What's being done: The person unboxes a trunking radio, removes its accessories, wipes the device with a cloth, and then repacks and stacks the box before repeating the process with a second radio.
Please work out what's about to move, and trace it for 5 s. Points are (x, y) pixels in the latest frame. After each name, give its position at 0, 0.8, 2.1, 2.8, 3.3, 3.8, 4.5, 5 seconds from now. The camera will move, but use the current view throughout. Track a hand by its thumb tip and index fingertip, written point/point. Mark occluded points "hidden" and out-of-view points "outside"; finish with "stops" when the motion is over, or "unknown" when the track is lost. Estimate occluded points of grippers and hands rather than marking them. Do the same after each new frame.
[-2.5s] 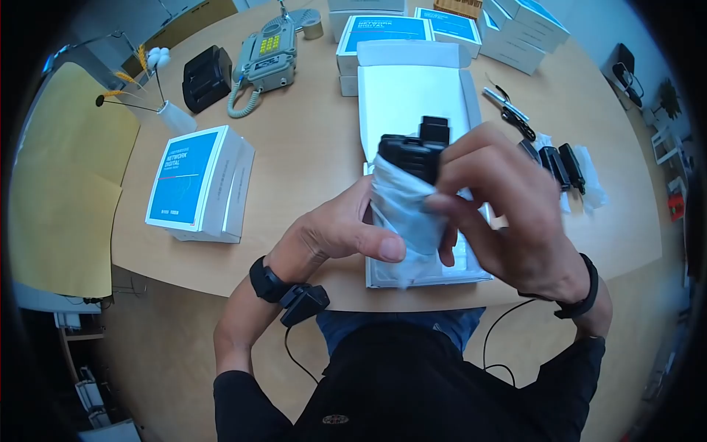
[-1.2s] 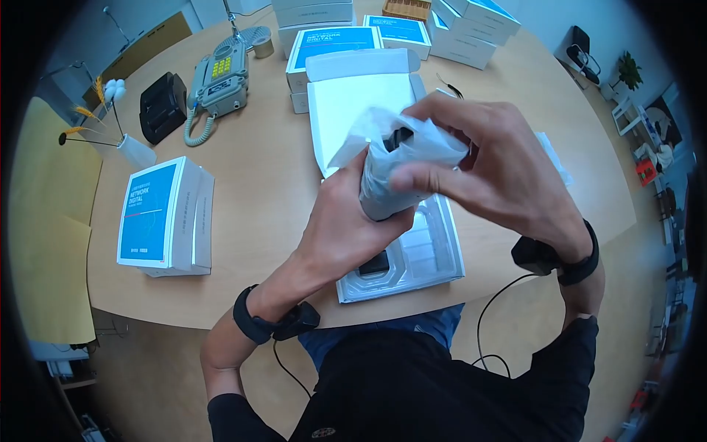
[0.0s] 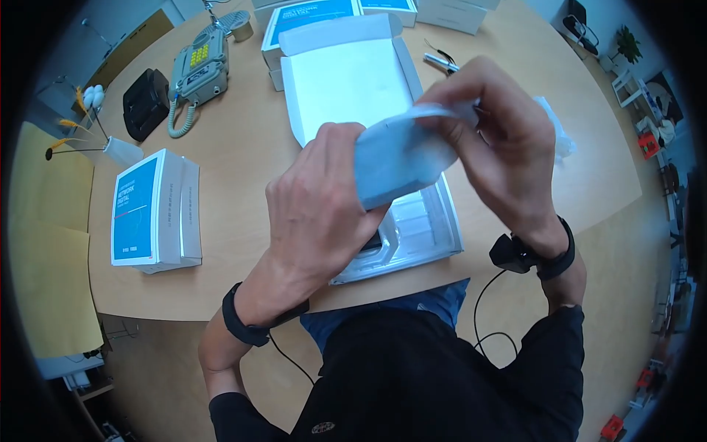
blue and white radio box: (387, 199) (387, 199) (387, 199) (392, 199) (385, 221) (383, 223) (375, 157) (398, 169)
black handheld radio: (392, 166) (408, 124) (419, 219) (419, 219) hidden hidden hidden hidden
white translucent sleeve: (400, 157) (410, 119) (419, 216) (419, 216) hidden hidden hidden hidden
left hand: (378, 188)/(358, 132) (414, 170)/(380, 70) (329, 204)/(292, 161) (308, 177)/(308, 170) (295, 231)/(302, 178) (375, 315)/(346, 254) (303, 157)/(288, 110) (273, 142)/(287, 151)
right hand: (417, 124)/(422, 91) (429, 96)/(410, 57) (470, 127)/(459, 121) (444, 153)/(440, 134) (475, 209)/(462, 146) (420, 293)/(432, 247) (442, 144)/(440, 95) (496, 121)/(503, 148)

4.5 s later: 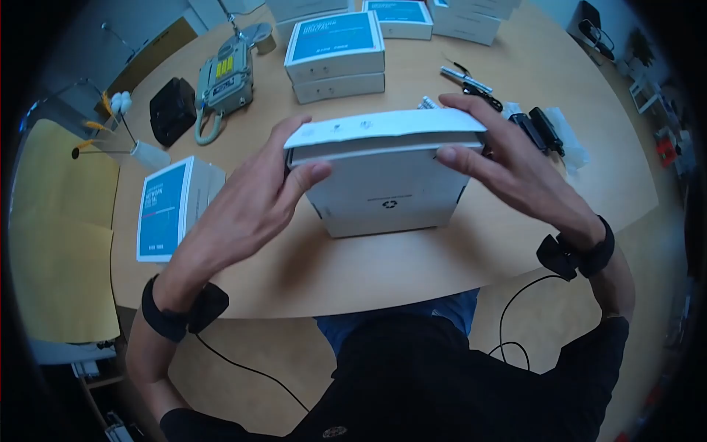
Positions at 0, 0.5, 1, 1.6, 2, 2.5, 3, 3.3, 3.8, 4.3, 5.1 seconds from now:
blue and white radio box: (387, 171) (402, 184) (411, 176) (421, 238) (413, 240) (372, 39) (330, 27) stops
blue and white radio box: (168, 210) (168, 210) (168, 210) (168, 210) (168, 210) (168, 210) (168, 210) (168, 210) (168, 210) (195, 210) (411, 239)
left hand: (322, 170)/(310, 126) (295, 157)/(308, 164) (300, 168)/(304, 177) (365, 309)/(349, 203) (347, 268)/(333, 231) (283, 58)/(284, 40) (279, 32)/(289, 34) (273, 29)/(283, 38) (356, 192)/(349, 151) (180, 225)/(158, 208) (369, 287)/(389, 273)
right hand: (447, 159)/(449, 112) (498, 136)/(507, 161) (496, 136)/(530, 179) (475, 246)/(467, 193) (470, 286)/(474, 261) (447, 52)/(445, 21) (374, 13)/(378, 17) (367, 10)/(373, 21) (395, 215)/(380, 188) (347, 252)/(346, 214) (480, 215)/(462, 198)

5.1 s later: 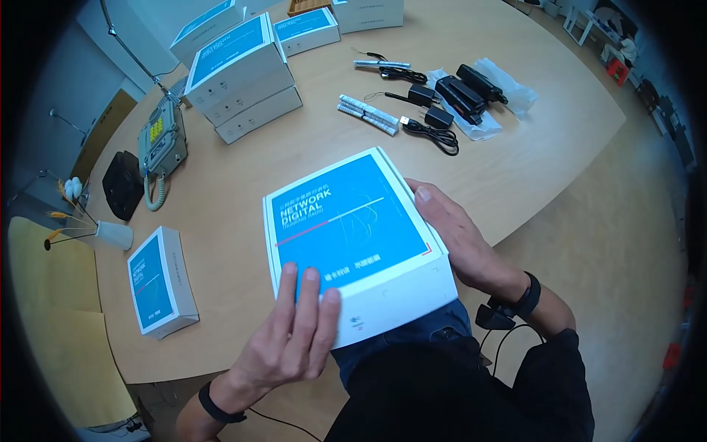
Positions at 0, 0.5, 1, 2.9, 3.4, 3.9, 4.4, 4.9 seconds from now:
blue and white radio box: (351, 243) (303, 244) (325, 234) (342, 219) stops
clear plastic tray: hidden (308, 269) (327, 236) (342, 221) stops
coiled black USB cable: (433, 135) (433, 135) (433, 135) (433, 135) (426, 133) (371, 224) (258, 250) (297, 182)
folded paper leaflet with black strap: (368, 115) (368, 115) (368, 115) (368, 115) (391, 78) (398, 189) (445, 199) (445, 194)
left hand: (320, 307)/(328, 287) (185, 99)/(173, 80) (234, 165)/(219, 121) unknown
right hand: (419, 192)/(400, 182) (384, 315)/(389, 267) (369, 289)/(348, 249) unknown

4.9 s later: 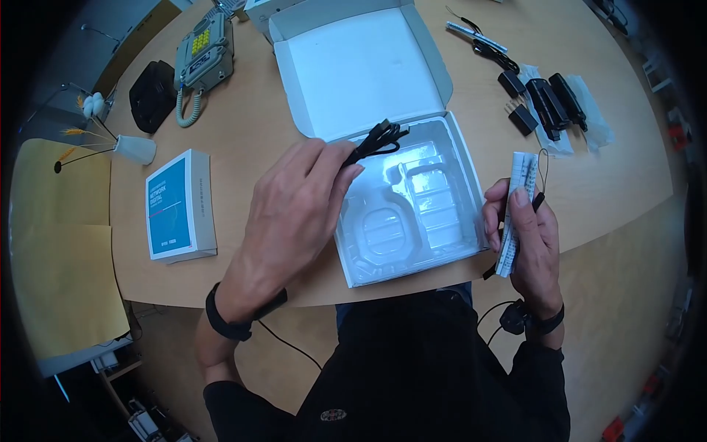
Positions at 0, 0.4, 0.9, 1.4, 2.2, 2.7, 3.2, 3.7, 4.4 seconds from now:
coiled black USB cable: (370, 144) (313, 126) (280, 142) (362, 149) (387, 154) (378, 153) (381, 154) (391, 149) (412, 148)
folded paper leaflet with black strap: (517, 213) (462, 150) (364, 162) (394, 157) (421, 145) stops
left hand: (350, 171)/(346, 150) (319, 153)/(328, 148) (286, 174)/(290, 159) (330, 169)/(329, 150) (369, 182)/(372, 148) (337, 179)/(336, 145) (347, 178)/(346, 154) (361, 175)/(370, 147) (378, 168)/(403, 139)
right hand: (523, 187)/(486, 195) (460, 157)/(464, 138) (376, 133)/(358, 116) (447, 166)/(438, 155) (449, 160)/(451, 150) (464, 153)/(451, 131) (463, 151)/(449, 128) (464, 153)/(442, 130) (467, 157)/(442, 143)

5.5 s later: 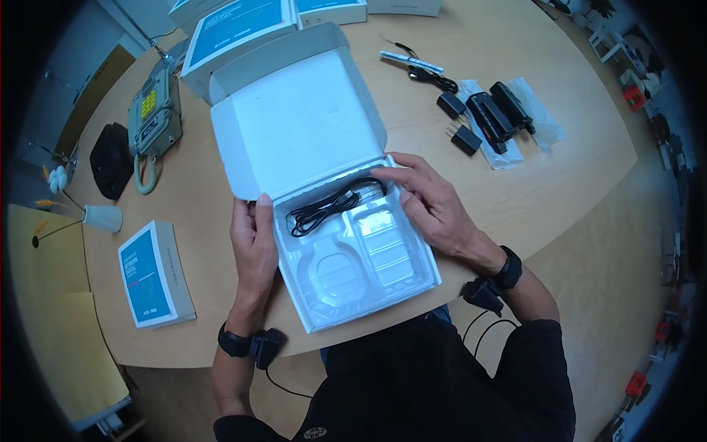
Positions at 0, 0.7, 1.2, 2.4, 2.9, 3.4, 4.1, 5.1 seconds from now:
black power adapter: (465, 140) (465, 140) (454, 128) (451, 223) (315, 291) (326, 298) (329, 285) (298, 307)
black handheld radio: (511, 106) (511, 106) (511, 106) (511, 106) (511, 106) (508, 108) (520, 92) (530, 212)
white translucent sleeve: (536, 113) (536, 113) (536, 113) (536, 113) (536, 113) (529, 117) (525, 111) (280, 216)
left hand: (262, 196)/(263, 178) (257, 205)/(254, 187) (252, 218)/(237, 196) (341, 305)/(331, 263) (308, 311)/(298, 284) (338, 320)/(324, 285) (326, 301)/(319, 282) (224, 195)/(257, 192)
right hand: (406, 195)/(380, 172) (421, 178)/(411, 148) (449, 126)/(452, 116) (451, 231)/(447, 181) (404, 285)/(402, 254) (509, 97)/(516, 76) (516, 100)/(518, 85) (554, 245)/(492, 149)

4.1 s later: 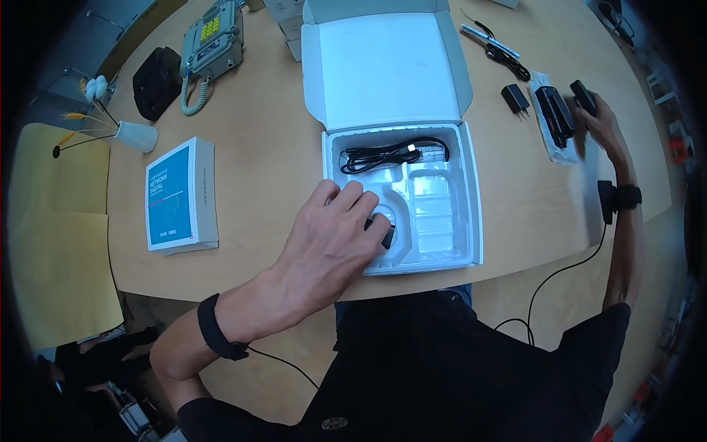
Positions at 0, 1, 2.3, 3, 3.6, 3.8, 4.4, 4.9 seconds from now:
black handheld radio: (584, 99) (603, 195) (475, 241) (476, 240) (483, 249) (478, 249) (489, 214) (464, 230)
white translucent sleeve: (585, 119) (377, 124) (409, 173) (427, 179) (481, 166) (481, 173) (452, 153) (440, 226)
left hand: (374, 248)/(373, 226) (322, 84)/(349, 99) (391, 194)/(384, 181) (408, 238)/(424, 239) (447, 259)/(437, 235) (414, 238)/(419, 222) (426, 266)/(439, 262) (403, 190)/(471, 143)
right hand: (580, 106)/(584, 93) (628, 218)/(577, 125) (459, 304)/(469, 194) (486, 264)/(463, 201) (461, 257)/(502, 168) (458, 261)/(503, 178) (468, 271)/(489, 157) (463, 143)/(426, 177)

